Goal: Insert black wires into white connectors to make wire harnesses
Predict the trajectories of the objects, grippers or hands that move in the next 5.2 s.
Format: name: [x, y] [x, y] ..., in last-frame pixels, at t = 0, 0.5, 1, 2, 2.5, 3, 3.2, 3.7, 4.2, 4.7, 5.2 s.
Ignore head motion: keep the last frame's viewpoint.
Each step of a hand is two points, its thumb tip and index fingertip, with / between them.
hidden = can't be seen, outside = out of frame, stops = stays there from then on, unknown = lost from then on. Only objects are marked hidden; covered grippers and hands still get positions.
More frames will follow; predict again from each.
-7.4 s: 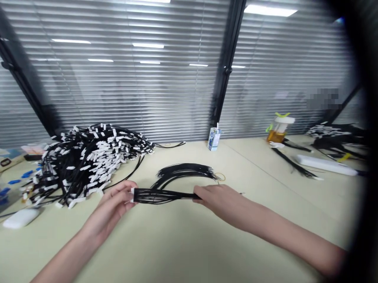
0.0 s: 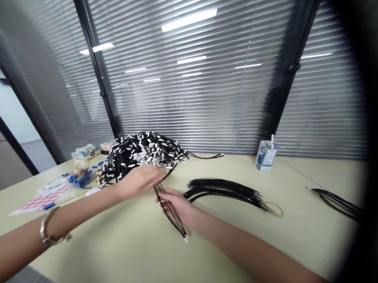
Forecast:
black wire harness with white connectors: [169, 211] [164, 203] [152, 195] [141, 196] [141, 195] [140, 196] [139, 197] [135, 200] [137, 199] [145, 194] [145, 205]
left hand: [159, 184]/[167, 177] [152, 162]/[154, 160] [140, 156]/[141, 157] [132, 160]/[133, 157] [130, 165]/[129, 163] [131, 165]/[130, 165] [133, 165]/[131, 163] [132, 164]/[129, 163] [139, 163]/[138, 161] [134, 160]/[134, 159] [113, 186]/[110, 189]
right hand: [161, 192]/[157, 193] [165, 191]/[160, 190] [167, 194]/[164, 190] [161, 200]/[158, 198] [163, 197]/[160, 195] [163, 197]/[161, 195] [164, 197]/[160, 195] [164, 196]/[160, 195] [165, 196]/[161, 194] [167, 194]/[164, 192] [183, 215]/[180, 207]

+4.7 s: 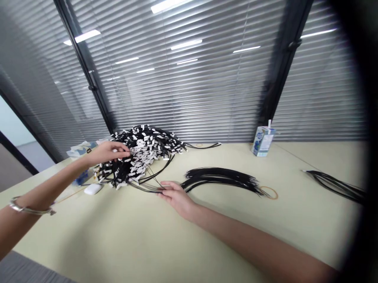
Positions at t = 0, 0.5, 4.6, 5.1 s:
black wire harness with white connectors: [142, 187] [141, 197] [221, 159] [222, 160]
black wire harness with white connectors: hidden hidden [216, 155] [211, 109]
left hand: [127, 155]/[128, 153] [108, 182]/[106, 185] [200, 154]/[200, 152] [192, 118]/[193, 117]
right hand: [163, 186]/[161, 184] [178, 205]/[176, 197] unknown

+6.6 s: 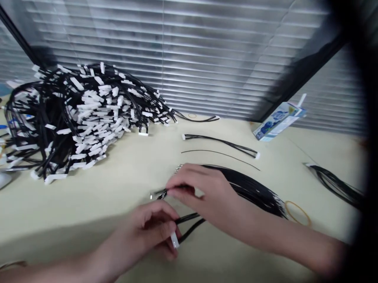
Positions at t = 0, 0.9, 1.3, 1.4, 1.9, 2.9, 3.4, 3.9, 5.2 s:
black wire harness with white connectors: [198, 219] [185, 222] [180, 223] [180, 222] [183, 218] [181, 220] [182, 225] [180, 228] [187, 239]
small bunch of loose black wires: [192, 191] [206, 207] [200, 215] [200, 215] [204, 208] [210, 190] stops
left hand: [177, 220]/[179, 224] [170, 219]/[173, 208] [169, 218]/[170, 204] [169, 219]/[170, 205] [172, 226]/[171, 209] [169, 235]/[168, 215] [163, 245]/[164, 216] [159, 252]/[164, 216] [166, 263]/[169, 228]
right hand: [173, 191]/[168, 191] [184, 219]/[180, 223] [188, 225]/[180, 222] [188, 224]/[179, 222] [196, 222]/[185, 221] [194, 227]/[185, 226] [196, 233]/[189, 232] [196, 237]/[190, 238] [186, 220]/[185, 221]

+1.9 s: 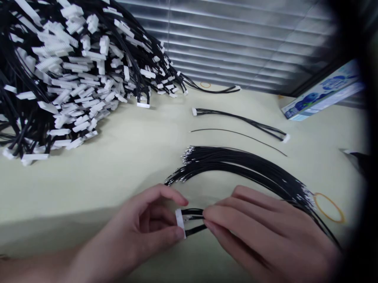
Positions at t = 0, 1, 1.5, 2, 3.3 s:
black wire harness with white connectors: [200, 222] [199, 227] [201, 234] [201, 246] [209, 256]
small bunch of loose black wires: [236, 215] [243, 187] stops
left hand: [185, 232]/[183, 207] [182, 248]/[180, 219] [174, 261]/[175, 221] outside/[176, 225] outside/[182, 239]
right hand: [219, 230]/[203, 228] [218, 238]/[204, 235] [223, 248]/[210, 245] [225, 257]/[214, 257] [210, 233]/[207, 233]

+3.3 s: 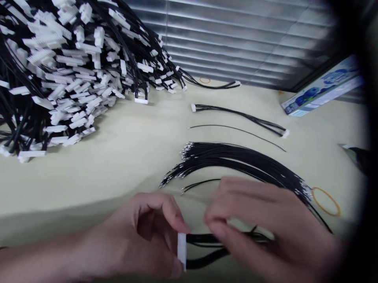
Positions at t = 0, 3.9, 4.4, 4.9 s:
black wire harness with white connectors: [207, 249] [200, 241] [199, 243] [197, 245]
small bunch of loose black wires: [213, 181] hidden [240, 230] [239, 231]
left hand: [177, 280]/[181, 233] [181, 239]/[179, 207] [181, 243]/[178, 209] [181, 247]/[178, 210]

